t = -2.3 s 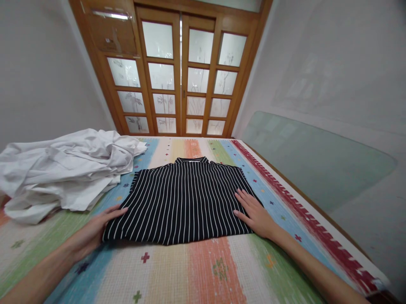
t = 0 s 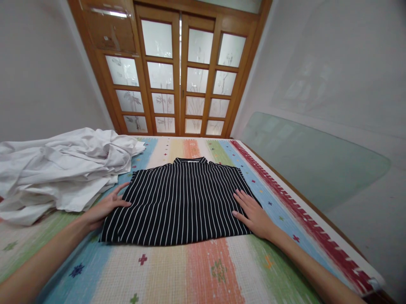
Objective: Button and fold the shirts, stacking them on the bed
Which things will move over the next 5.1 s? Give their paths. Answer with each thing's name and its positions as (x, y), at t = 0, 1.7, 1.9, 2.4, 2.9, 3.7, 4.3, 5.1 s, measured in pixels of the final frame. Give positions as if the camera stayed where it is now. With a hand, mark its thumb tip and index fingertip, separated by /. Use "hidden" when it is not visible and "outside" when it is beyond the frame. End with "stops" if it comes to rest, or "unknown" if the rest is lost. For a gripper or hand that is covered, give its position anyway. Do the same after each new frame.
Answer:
left hand: (135, 202)/(130, 184) (140, 221)/(149, 206) (130, 220)/(137, 205) unknown

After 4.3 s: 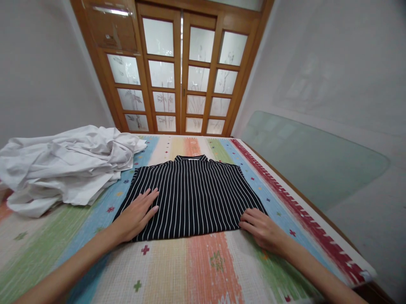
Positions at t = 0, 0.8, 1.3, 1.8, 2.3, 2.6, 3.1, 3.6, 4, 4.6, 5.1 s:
left hand: (156, 210)/(161, 194) (147, 191)/(149, 181) (192, 202)/(192, 187) (164, 189)/(161, 177) (185, 175)/(183, 168) (174, 173)/(171, 167) (161, 171)/(156, 166) (160, 171)/(156, 166) (143, 176)/(133, 167) (140, 178)/(132, 173) (137, 198)/(127, 183)
right hand: (246, 225)/(239, 230) (245, 203)/(239, 191) (194, 202)/(191, 187) (228, 179)/(232, 172) (191, 175)/(193, 167) (196, 176)/(196, 169) (225, 171)/(227, 166) (225, 170)/(229, 165) (212, 170)/(215, 162) (185, 176)/(188, 169) (185, 174)/(188, 166)

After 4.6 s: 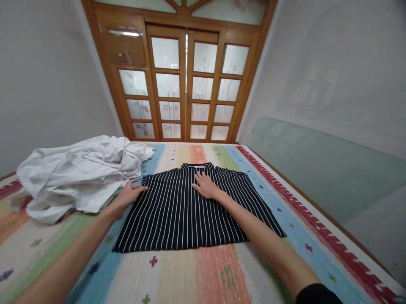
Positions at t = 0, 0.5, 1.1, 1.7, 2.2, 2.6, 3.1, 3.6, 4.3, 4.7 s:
black shirt with white stripes: (194, 206) (194, 206) (192, 209) (192, 209) (201, 211) (210, 210) (210, 211) (212, 213) (208, 214) (206, 213)
left hand: (148, 186)/(140, 180) (146, 207)/(136, 191) (135, 222)/(127, 200) (128, 224)/(126, 210) (133, 199)/(139, 194) (158, 171)/(163, 167) (170, 173)/(162, 167) (178, 196)/(163, 184) (177, 198)/(165, 179) (175, 195)/(172, 188)
right hand: (191, 184)/(194, 176) (191, 182)/(195, 173) (192, 178)/(196, 164) (194, 176)/(195, 167) (209, 181)/(212, 177) (227, 187)/(229, 186) (223, 181)/(227, 181) (224, 181)/(225, 178) (225, 184)/(225, 179) (224, 181)/(223, 165)

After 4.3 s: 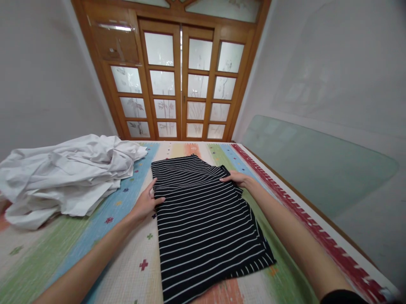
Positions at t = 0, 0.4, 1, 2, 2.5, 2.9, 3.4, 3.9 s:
black shirt with white stripes: (201, 214) (199, 213) (196, 212) (191, 199) (183, 201) (187, 219) (187, 213) (187, 210)
left hand: (169, 199)/(157, 179) (167, 196)/(165, 188) (165, 196)/(165, 190) (155, 167)/(154, 168) (132, 142)/(131, 149) (160, 167)/(157, 175) (158, 175)/(156, 182) (187, 189)/(185, 183)
right hand: (219, 182)/(219, 178) (218, 180)/(217, 164) (218, 183)/(215, 172) (222, 161)/(223, 160) (244, 147)/(245, 146) (219, 171)/(221, 171) (216, 180)/(220, 179) (192, 191)/(191, 182)

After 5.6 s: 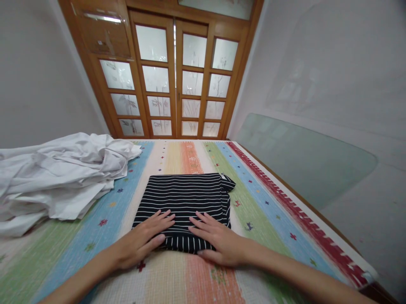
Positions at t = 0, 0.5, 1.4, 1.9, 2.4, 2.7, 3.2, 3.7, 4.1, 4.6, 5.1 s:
black shirt with white stripes: (185, 209) (185, 209) (183, 208) (205, 196) (207, 198) (213, 194) (228, 180) (234, 173) stops
left hand: (163, 237)/(176, 221) (170, 198)/(173, 186) (169, 180)/(169, 177) (176, 200)/(178, 199) (190, 211)/(190, 197) (205, 213)/(201, 195) (226, 193)/(220, 181) (232, 187)/(225, 176) (234, 203)/(223, 181) (216, 213)/(217, 195) (179, 197)/(179, 187)
right hand: (199, 255)/(187, 229) (187, 238)/(185, 209) (199, 241)/(185, 233) (242, 189)/(230, 184) (205, 209)/(208, 192) (214, 199)/(213, 186) (233, 180)/(231, 173) (238, 175)/(236, 169) (244, 185)/(245, 175) (236, 178)/(241, 172) (205, 164)/(208, 159)

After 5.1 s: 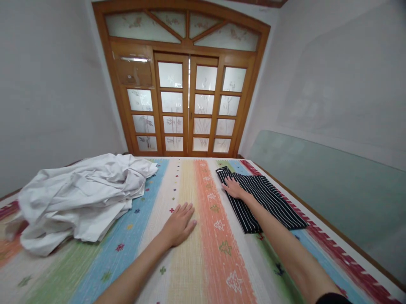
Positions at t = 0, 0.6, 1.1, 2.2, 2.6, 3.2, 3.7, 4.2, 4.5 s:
white shirt: (98, 188) (98, 188) (98, 188) (98, 188) (98, 188) (98, 188) (95, 189) (122, 203) (135, 225)
left hand: (196, 222)/(196, 210) (196, 224)/(196, 210) (196, 223)/(195, 210) (196, 223)/(196, 210) (196, 223)/(196, 210) (147, 180)/(149, 168) (119, 172)/(122, 175) (204, 207)/(207, 188) (203, 231)/(210, 211)
right hand: (221, 185)/(224, 179) (215, 180)/(218, 174) (226, 189)/(222, 184) (234, 195)/(232, 187) (229, 198)/(228, 189) unknown

